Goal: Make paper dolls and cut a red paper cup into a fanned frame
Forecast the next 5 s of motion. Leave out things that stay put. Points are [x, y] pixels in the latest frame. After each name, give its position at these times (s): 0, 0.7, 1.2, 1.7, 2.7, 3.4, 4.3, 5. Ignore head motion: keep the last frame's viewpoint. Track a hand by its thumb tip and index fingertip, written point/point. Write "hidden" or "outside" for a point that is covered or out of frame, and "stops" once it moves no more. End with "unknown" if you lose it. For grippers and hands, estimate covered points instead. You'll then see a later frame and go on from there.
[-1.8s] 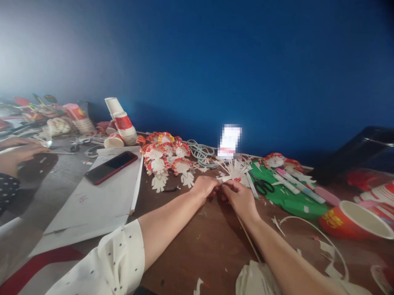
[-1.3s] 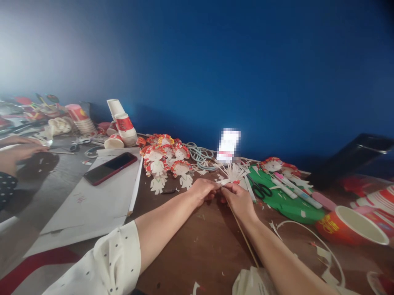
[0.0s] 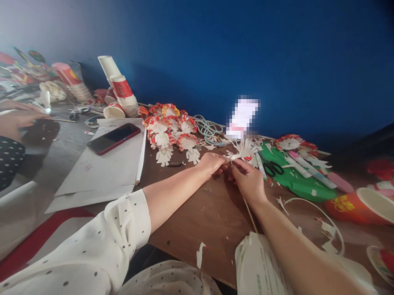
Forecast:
paper cup cut into fanned strips: [245, 153] [246, 152] [245, 153] [246, 153] [251, 155] [252, 155] [251, 156] [250, 159]

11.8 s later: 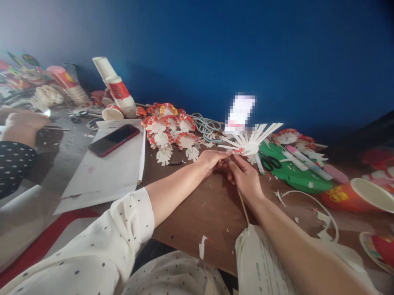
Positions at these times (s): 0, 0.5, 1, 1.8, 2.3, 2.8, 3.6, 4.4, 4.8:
paper cup cut into fanned strips: [248, 147] [244, 148] [241, 145] [224, 152] [224, 152] [247, 142] [250, 145] stops
thin wooden stick: [239, 193] [240, 193] [243, 191] [241, 197] [241, 199] [247, 189] [249, 191] stops
left hand: [235, 151]/[232, 156] [235, 154]/[229, 158] [232, 154]/[231, 156] [230, 157]/[225, 159] [227, 156]/[222, 160] [245, 148]/[243, 148] [240, 151]/[240, 152] [239, 151]/[235, 153] [240, 150]/[236, 155]
right hand: [229, 160]/[227, 153] [228, 161]/[225, 158] [232, 159]/[230, 159] [231, 161]/[228, 153] [230, 163]/[227, 153] [244, 157]/[246, 154] [238, 159]/[239, 153] stops

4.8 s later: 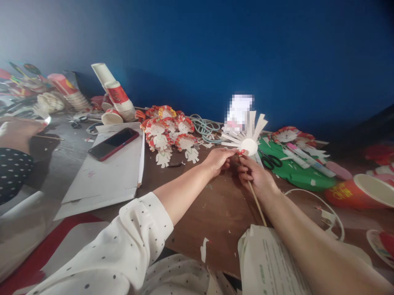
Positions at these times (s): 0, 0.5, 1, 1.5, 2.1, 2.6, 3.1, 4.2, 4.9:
paper cup cut into fanned strips: [248, 146] [242, 147] [250, 146] [253, 144] [241, 143] [249, 143] [252, 146] [254, 148] [257, 151]
left hand: [240, 149]/[235, 154] [237, 153]/[238, 155] [226, 143]/[225, 155] [226, 148]/[228, 150] [227, 149]/[226, 149] [234, 154]/[234, 154] [233, 154]/[234, 153] [237, 152]/[234, 154] [238, 151]/[238, 152]
right hand: [238, 159]/[241, 154] [236, 161]/[236, 157] [243, 157]/[245, 154] [248, 157]/[252, 155] [237, 161]/[234, 157] [237, 162]/[235, 153] [240, 159]/[240, 153] [237, 159]/[236, 153] [237, 159]/[234, 153]

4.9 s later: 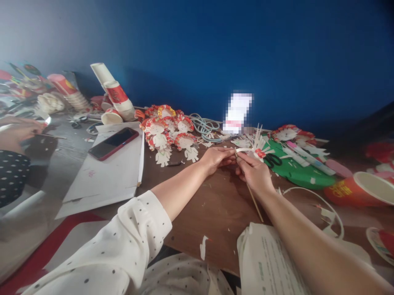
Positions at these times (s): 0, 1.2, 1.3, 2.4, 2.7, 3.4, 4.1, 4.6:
thin wooden stick: [249, 188] [249, 197] [250, 197] [252, 196] [252, 201] [248, 195] stops
left hand: [237, 150]/[237, 151] [235, 155]/[235, 155] [235, 155]/[235, 155] [239, 152]/[238, 154] [237, 154]/[236, 156] [237, 154]/[234, 156] stops

